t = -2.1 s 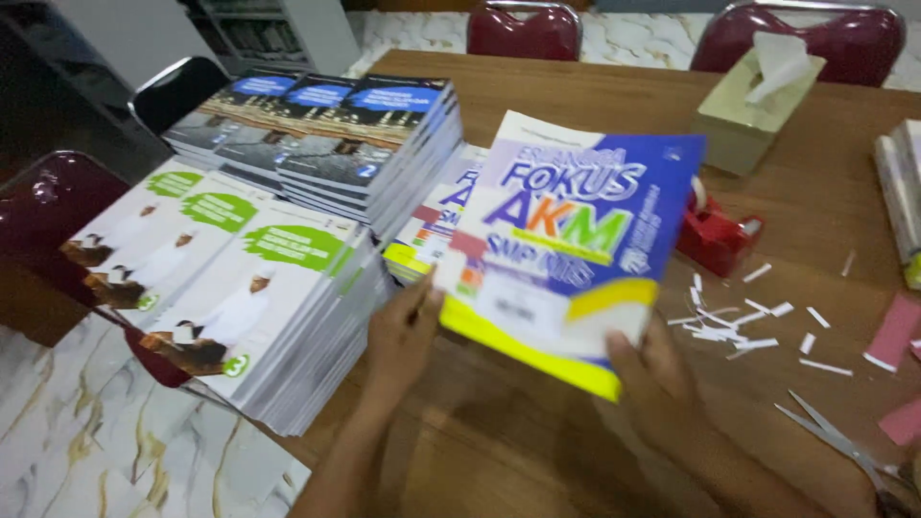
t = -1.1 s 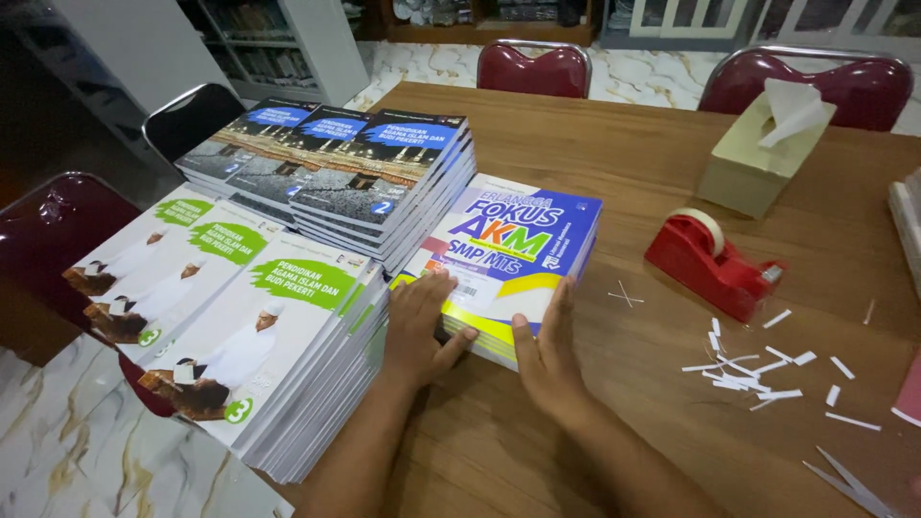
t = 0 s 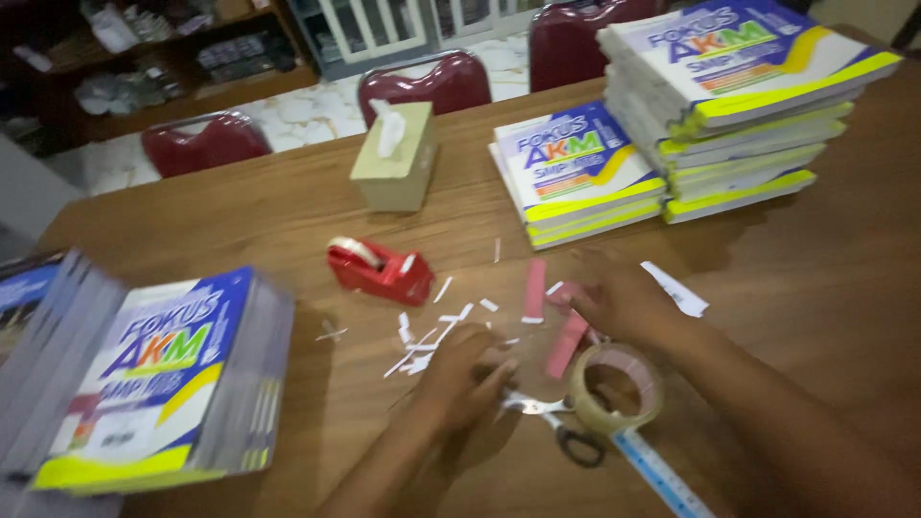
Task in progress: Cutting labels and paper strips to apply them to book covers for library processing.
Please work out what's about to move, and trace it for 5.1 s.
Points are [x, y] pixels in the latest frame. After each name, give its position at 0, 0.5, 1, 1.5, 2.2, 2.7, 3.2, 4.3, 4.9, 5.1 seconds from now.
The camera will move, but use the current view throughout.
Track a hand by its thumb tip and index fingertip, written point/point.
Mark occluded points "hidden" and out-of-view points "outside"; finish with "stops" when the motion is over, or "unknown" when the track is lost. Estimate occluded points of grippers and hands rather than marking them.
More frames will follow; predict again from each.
Fokus AKM book without barcode label: [576, 155] [586, 146] [562, 193] outside outside outside [495, 504] [489, 487] stops
pink paper strip: [567, 344] [567, 344] [567, 344] [567, 344] [567, 344] [567, 344] [567, 344] [575, 304] [537, 288] [488, 332]
roll of clear packing tape: [616, 388] [616, 388] [616, 388] [616, 388] [616, 388] [616, 388] [616, 388] [683, 367] [723, 382] [725, 401]
left hand: [505, 368]/[505, 351] [631, 287]/[618, 280] [526, 288]/[542, 291] [314, 510]/[360, 502] outside outside outside/[462, 514] [566, 325]/[556, 317] [521, 302]/[518, 300] [468, 339]/[473, 329]
right hand: [574, 304]/[574, 252] [582, 221]/[574, 183] [631, 223]/[604, 203] outside outside outside outside/[526, 466] [656, 412]/[660, 406] [669, 415]/[685, 381] [619, 440]/[619, 412]

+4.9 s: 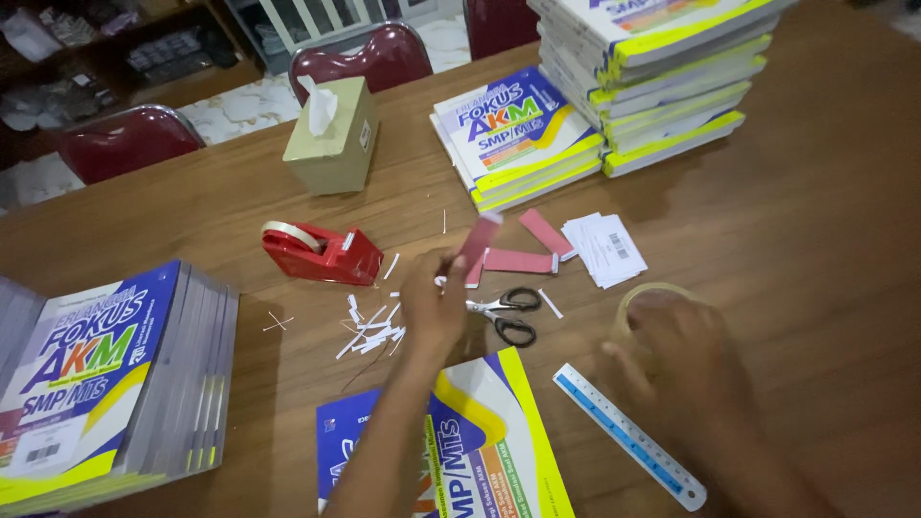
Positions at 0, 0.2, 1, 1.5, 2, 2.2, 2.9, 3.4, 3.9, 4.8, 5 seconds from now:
pink paper strip: [476, 245] [426, 294] [354, 319] [356, 326] [321, 329] [300, 322] [302, 327] [302, 325] [285, 287] [318, 282] [317, 283]
black-handled scissors: [489, 311] [489, 311] [486, 308] [438, 261] [423, 279] [394, 330] [389, 340] [391, 337] [395, 336] [388, 351] [389, 351]
left hand: [461, 261]/[461, 261] [408, 304]/[415, 293] [334, 328]/[323, 286] [334, 337]/[320, 289] [365, 317]/[380, 309] [344, 307]/[358, 304] [350, 310]/[359, 303] [349, 311]/[360, 304] [333, 307]/[343, 295] [348, 312]/[352, 309] [349, 313]/[353, 312]
right hand: [612, 357]/[626, 322] [567, 388]/[566, 362] [507, 327]/[507, 307] [412, 308]/[434, 292] [403, 315]/[408, 306] [382, 353]/[388, 337] [379, 368]/[390, 365] [381, 371]/[399, 368] [386, 363]/[400, 365] [377, 377]/[392, 371] [382, 373]/[392, 370]

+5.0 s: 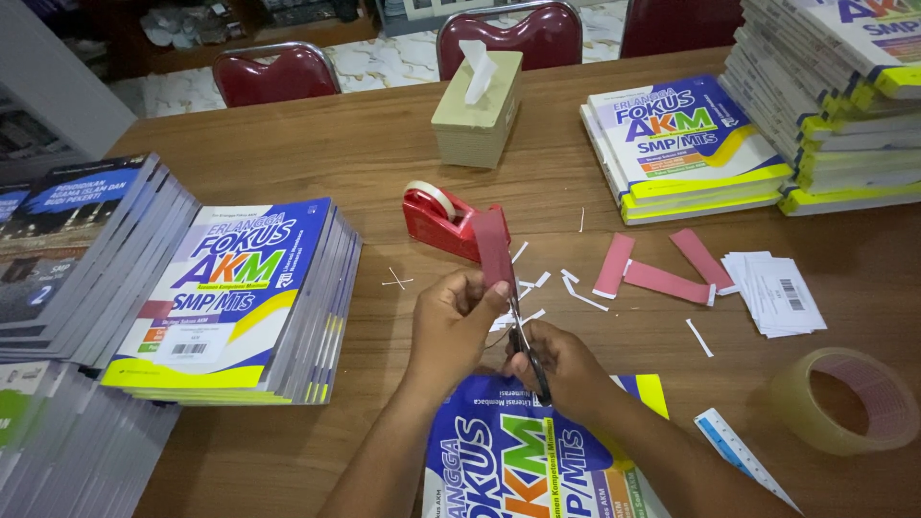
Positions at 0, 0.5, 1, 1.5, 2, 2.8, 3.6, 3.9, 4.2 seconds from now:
pink paper strip: [494, 255] [492, 251] [487, 251] [488, 251] [473, 265] [503, 292] [494, 305] stops
left hand: [503, 291]/[502, 291] [501, 291]/[504, 292] [497, 290]/[500, 296] [501, 288]/[498, 300] [476, 275]/[478, 271] [502, 298]/[504, 301] [489, 284]/[493, 283] stops
right hand: [510, 359]/[513, 357] [510, 357]/[514, 360] [506, 366]/[519, 361] [510, 364]/[527, 366] [502, 373]/[522, 373] [508, 364]/[518, 365] [505, 371]/[525, 372] stops

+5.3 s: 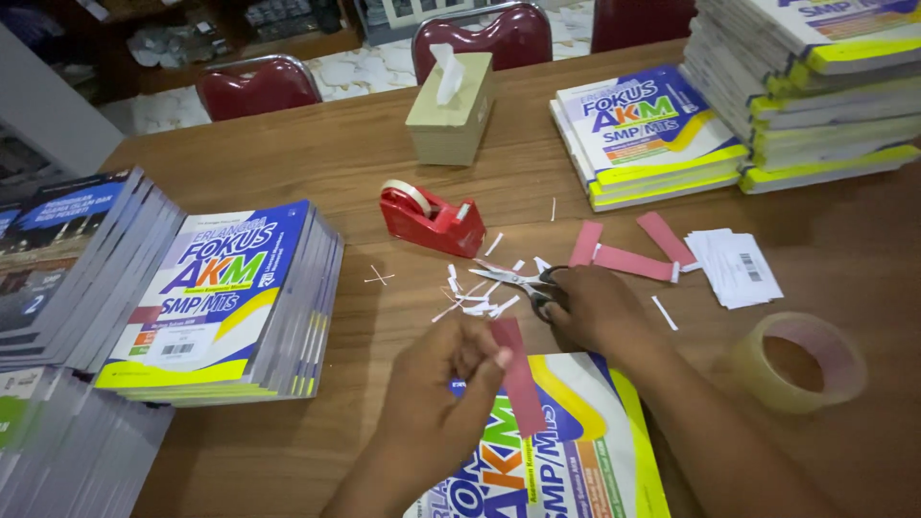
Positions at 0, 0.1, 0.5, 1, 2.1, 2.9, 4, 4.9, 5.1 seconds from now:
pink paper strip: [518, 377] [532, 404] [555, 478] [573, 492] outside outside stops
black-handled scissors: [525, 283] [525, 286] [535, 304] stops
blue and white ruler: [706, 432] [706, 432] [706, 432] [736, 447] [767, 489] outside outside stops
left hand: [499, 363]/[494, 363] [518, 394]/[521, 381] [554, 483]/[548, 457] outside/[567, 459] outside outside outside stops
right hand: [549, 310]/[558, 298] [545, 309]/[556, 297] [596, 351]/[594, 302] [788, 508]/[809, 507] outside/[818, 500] outside outside outside outside

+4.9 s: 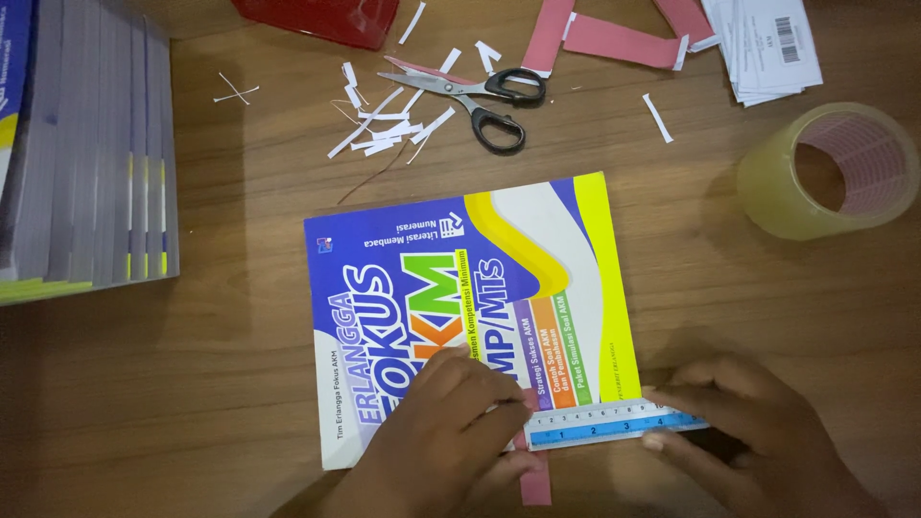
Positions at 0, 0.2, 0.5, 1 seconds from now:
blue and white ruler: [626, 422] [626, 422] [626, 421] [622, 344]
left hand: [542, 464]/[530, 422] [545, 466]/[530, 422] [544, 465]/[532, 420] [500, 479]/[524, 426]
right hand: [658, 454]/[651, 403] [658, 454]/[653, 401] [658, 454]/[653, 399] [651, 388]/[653, 327]

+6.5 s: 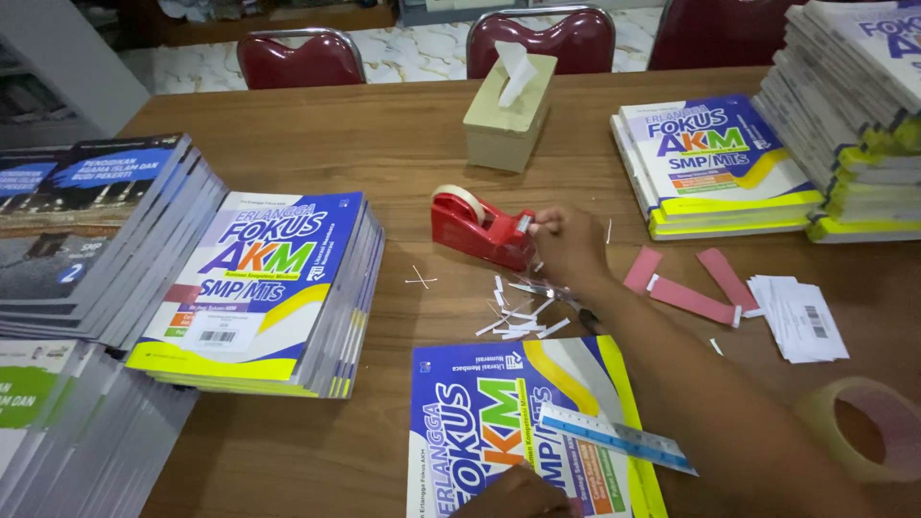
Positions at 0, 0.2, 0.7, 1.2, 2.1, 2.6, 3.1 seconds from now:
pink paper strip: [576, 508] [574, 505] outside outside outside outside outside
left hand: outside/[567, 517] [569, 513]/[566, 506] outside outside outside outside/[582, 511] outside/[579, 510]
right hand: [537, 230]/[536, 230] [545, 240]/[544, 233] [572, 329]/[569, 319] [617, 515]/outside outside/[591, 488] outside/[592, 483] outside/[611, 499]

